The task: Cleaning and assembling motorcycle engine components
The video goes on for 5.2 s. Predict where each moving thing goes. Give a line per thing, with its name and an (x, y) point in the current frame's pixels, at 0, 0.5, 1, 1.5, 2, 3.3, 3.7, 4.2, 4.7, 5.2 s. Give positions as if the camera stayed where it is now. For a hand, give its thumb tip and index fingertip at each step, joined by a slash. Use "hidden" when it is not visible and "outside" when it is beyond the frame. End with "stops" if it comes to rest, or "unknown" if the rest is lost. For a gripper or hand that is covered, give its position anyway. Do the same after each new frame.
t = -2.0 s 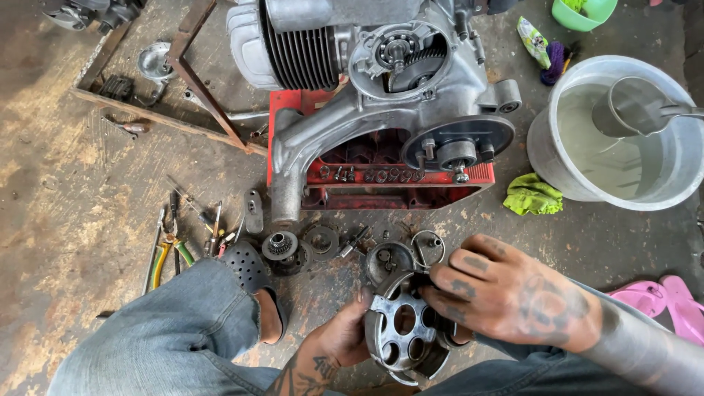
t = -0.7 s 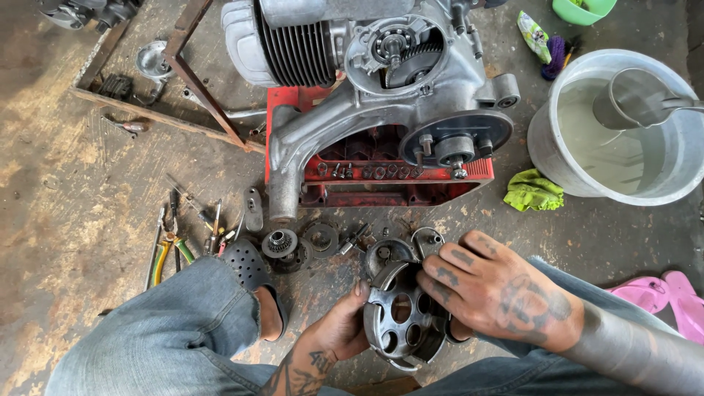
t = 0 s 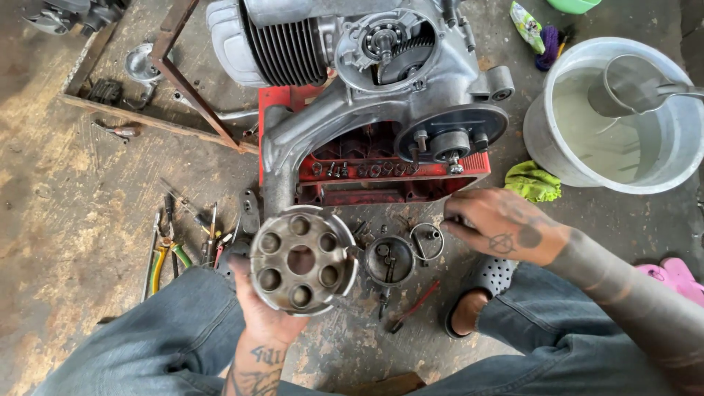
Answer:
round metal clutch basket: (303, 261) (296, 264) (303, 270) (322, 262) (355, 270) (371, 277) (299, 254) (302, 256) (320, 264) (368, 278)
small coil spring: hidden hidden hidden hidden (409, 234) (375, 242) (296, 221) (299, 221) (318, 229) (371, 242)
left hand: (263, 257)/(332, 234) (229, 266)/(286, 235) (242, 272)/(292, 245) (261, 261)/(313, 234) (300, 260)/(358, 240) (313, 264)/(375, 243) (238, 257)/(312, 221) (238, 256)/(310, 222) (260, 263)/(319, 232) (312, 267)/(364, 248)
right hand: (451, 225)/(448, 223) (433, 196)/(432, 177) (425, 184)/(416, 147) (433, 191)/(424, 174) (427, 253)/(431, 239) (401, 271)/(383, 254) (431, 210)/(418, 185) (415, 183)/(404, 163) (420, 205)/(417, 192) (424, 294)/(399, 268)

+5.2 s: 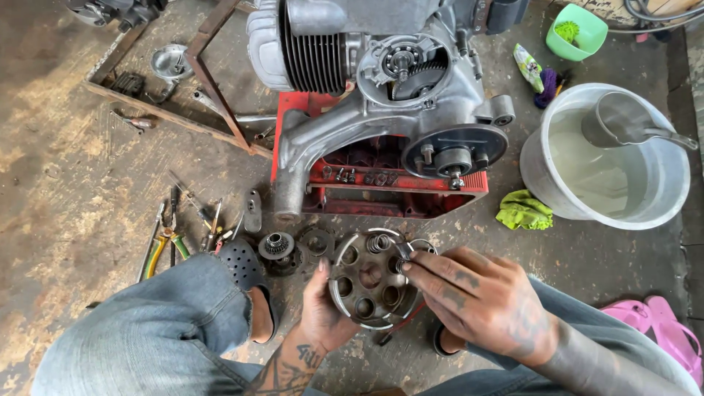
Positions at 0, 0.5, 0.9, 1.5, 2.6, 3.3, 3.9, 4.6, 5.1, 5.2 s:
round metal clutch basket: (373, 277) (372, 281) (368, 278) (314, 251) (332, 246) (357, 257) (350, 258) (280, 235) (295, 241) (295, 241)
small coil spring: (380, 243) (379, 247) (373, 244) (314, 219) (333, 212) (358, 222) (351, 222) (275, 201) (289, 206) (290, 206)
small coil spring: (404, 254) (394, 270) (387, 266) (341, 234) (358, 229) (382, 239) (375, 240) (305, 212) (319, 218) (319, 218)
small coil spring: hidden hidden hidden hidden (416, 183) (379, 271) (370, 270) (314, 245) (328, 251) (328, 251)
left hand: (322, 261)/(371, 249) (323, 265)/(376, 251) (320, 263)/(370, 249) (260, 245)/(327, 221) (275, 240)/(332, 219) (306, 254)/(354, 243) (297, 252)/(345, 243) (215, 239)/(290, 200) (231, 246)/(295, 209) (230, 245)/(295, 208)
right hand: (429, 290)/(409, 261) (422, 293)/(404, 266) (416, 290)/(390, 261) (429, 201)/(422, 197) (424, 196)/(428, 188) (404, 288)/(393, 275) (392, 283)/(378, 269) (392, 194)/(388, 181) stops

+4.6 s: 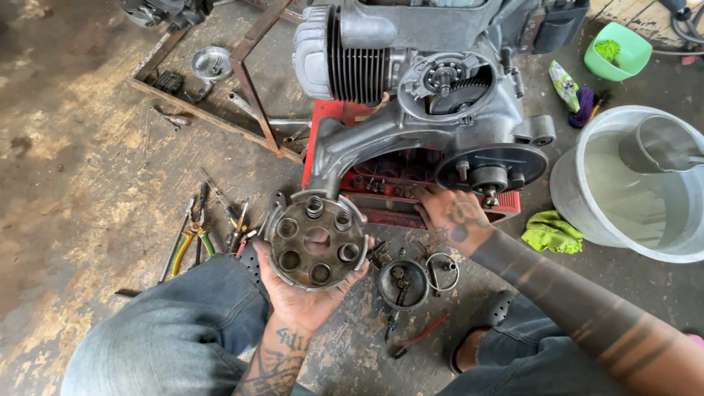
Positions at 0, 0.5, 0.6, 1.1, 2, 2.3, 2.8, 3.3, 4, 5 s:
round metal clutch basket: (317, 241) (330, 248) (330, 248) (367, 262) (384, 273) (354, 260) (332, 246) (361, 257) (400, 282) (353, 274)
small coil spring: (315, 207) (327, 213) (328, 213) (363, 227) (387, 238) (355, 225) (331, 213) (362, 223) (407, 248) (359, 242)
small coil spring: (342, 220) (355, 227) (356, 227) (390, 243) (410, 258) (380, 243) (357, 228) (387, 240) hidden (379, 263)
small coil spring: (349, 253) (362, 261) (362, 261) (396, 275) (386, 276) (383, 276) (362, 259) (389, 273) hidden (377, 293)
small coil spring: hidden hidden hidden (444, 201) (382, 305) (357, 291) (336, 275) (364, 286) (393, 312) (351, 301)
small coil spring: hidden hidden hidden hidden hidden hidden hidden (419, 171) (386, 293) (369, 185)
left hand: (255, 240)/(328, 207) (269, 248)/(332, 215) (268, 246)/(332, 215) (312, 264)/(359, 236) (332, 263)/(385, 252) (302, 252)/(363, 221) (272, 243)/(336, 214) (308, 247)/(357, 228) (357, 266)/(392, 258) (302, 258)/(359, 245)
right hand: (424, 207)/(420, 194) (419, 203)/(420, 198) (421, 202)/(421, 199) (453, 216)/(457, 207) (415, 320)/(396, 301) (450, 196)/(446, 180) (410, 196)/(408, 182) (426, 182)/(419, 154) (405, 308)/(387, 281) (375, 192)/(366, 175)

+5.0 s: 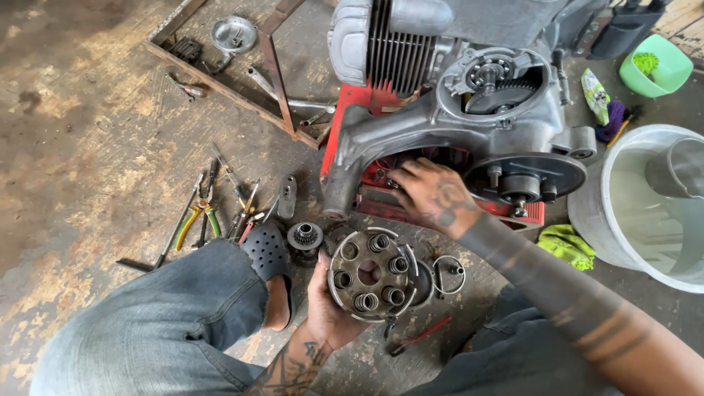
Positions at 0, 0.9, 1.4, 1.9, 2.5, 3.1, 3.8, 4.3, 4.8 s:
round metal clutch basket: (371, 274) (376, 268) (416, 289) (428, 303) (432, 311) (423, 321) (348, 285) stops
small coil spring: (380, 242) (381, 235) hidden hidden (441, 279) hidden hidden hidden hidden
small coil spring: (394, 296) (399, 290) (425, 311) (451, 332) (456, 342) (440, 344) hidden hidden hidden
small coil spring: (366, 301) (372, 296) (414, 318) (425, 332) (427, 341) (416, 338) hidden hidden hidden
small coil spring: (395, 184) (398, 166) (422, 279) (431, 291) (416, 284) hidden hidden hidden hidden
left hand: (321, 252)/(378, 245) (326, 248)/(382, 239) (374, 263)/(413, 262) (393, 275)/(430, 273) (390, 275)/(435, 275) (384, 274)/(414, 279) (247, 243)/(216, 203) (259, 257)/(235, 221) (270, 258)/(249, 225)
right hand: (400, 192)/(393, 173) (410, 181)/(410, 162) (434, 297)/(434, 279) (443, 310)/(438, 288) (440, 375)/(424, 266) (426, 367)/(408, 268) (338, 305)/(343, 255) (332, 301)/(334, 255) (327, 298)/(338, 254)

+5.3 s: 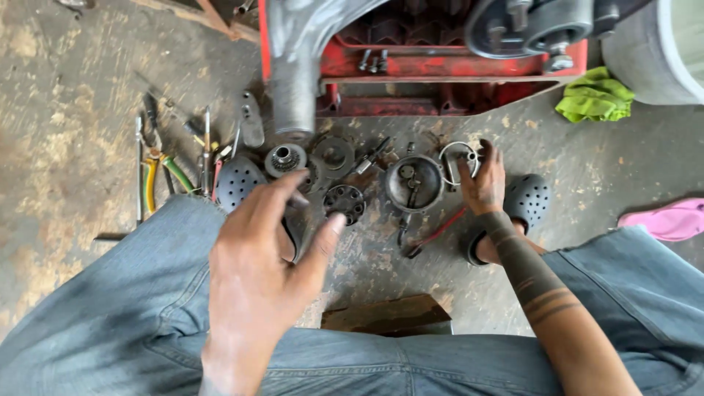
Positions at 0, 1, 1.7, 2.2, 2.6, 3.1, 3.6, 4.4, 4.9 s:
red-handled brush: (438, 231) (438, 231) (438, 231) (438, 231) (438, 231) (438, 231) (438, 231) (423, 252) (568, 205)
toothed clutch gear hub: (285, 158) (279, 157) (321, 150) (328, 153) stops
dark round plate with holes: (300, 176) (300, 176) (300, 176) (285, 168) (310, 169) (395, 198) (401, 190) (419, 207) (471, 193)
left hand: (331, 219)/(295, 172) (233, 163)/(210, 142) (229, 162)/(200, 142) (231, 169)/(199, 141) (251, 161)/(225, 138) (405, 206)/(377, 180) (397, 184)/(405, 167) (401, 247)/(405, 184) (447, 246)/(471, 165)
right hand: (457, 164)/(478, 140) (305, 174)/(279, 145) (338, 161)/(323, 139) (289, 187)/(282, 175) (312, 156)/(308, 154) (399, 173)/(405, 202) (458, 185)/(447, 219) (426, 233)/(428, 234) (570, 229)/(563, 220)

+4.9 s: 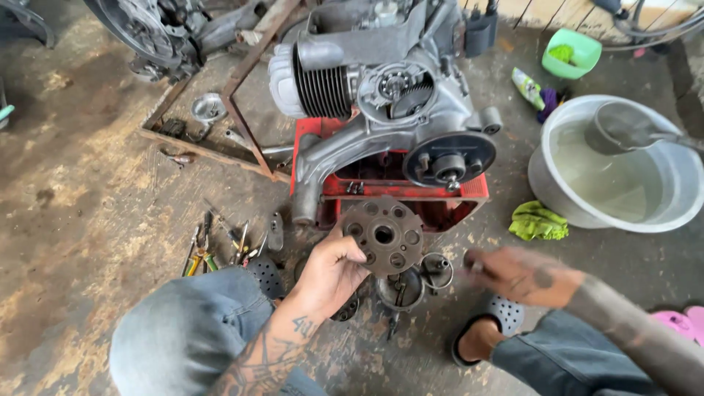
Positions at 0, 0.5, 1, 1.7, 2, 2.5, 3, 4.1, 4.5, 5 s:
red-handled brush: (473, 264) (503, 181) (471, 168) (468, 173) (445, 175) (447, 196) (444, 206) (426, 212) (432, 195) (411, 210)
dark round plate with holes: (383, 235) (503, 147) (431, 127) (396, 140) (412, 143) (406, 152) (403, 158) (414, 167) (414, 166) (417, 155)
left hand: (358, 254)/(374, 215) (408, 163)/(435, 156) (387, 131)/(425, 148) (360, 138)/(374, 120) (375, 147)/(390, 146) (395, 159)/(401, 172) (379, 151)/(396, 176) (409, 190)/(415, 179) (380, 167)/(391, 171) (400, 182)/(400, 190)
right hand: (471, 277)/(470, 274) (521, 193)/(514, 185) (493, 188)/(479, 158) (493, 188)/(477, 172) (468, 194)/(450, 162) (451, 217)/(454, 209) (455, 204)/(440, 219) (437, 219)/(434, 212) (441, 216)/(433, 196) (417, 222)/(421, 215)

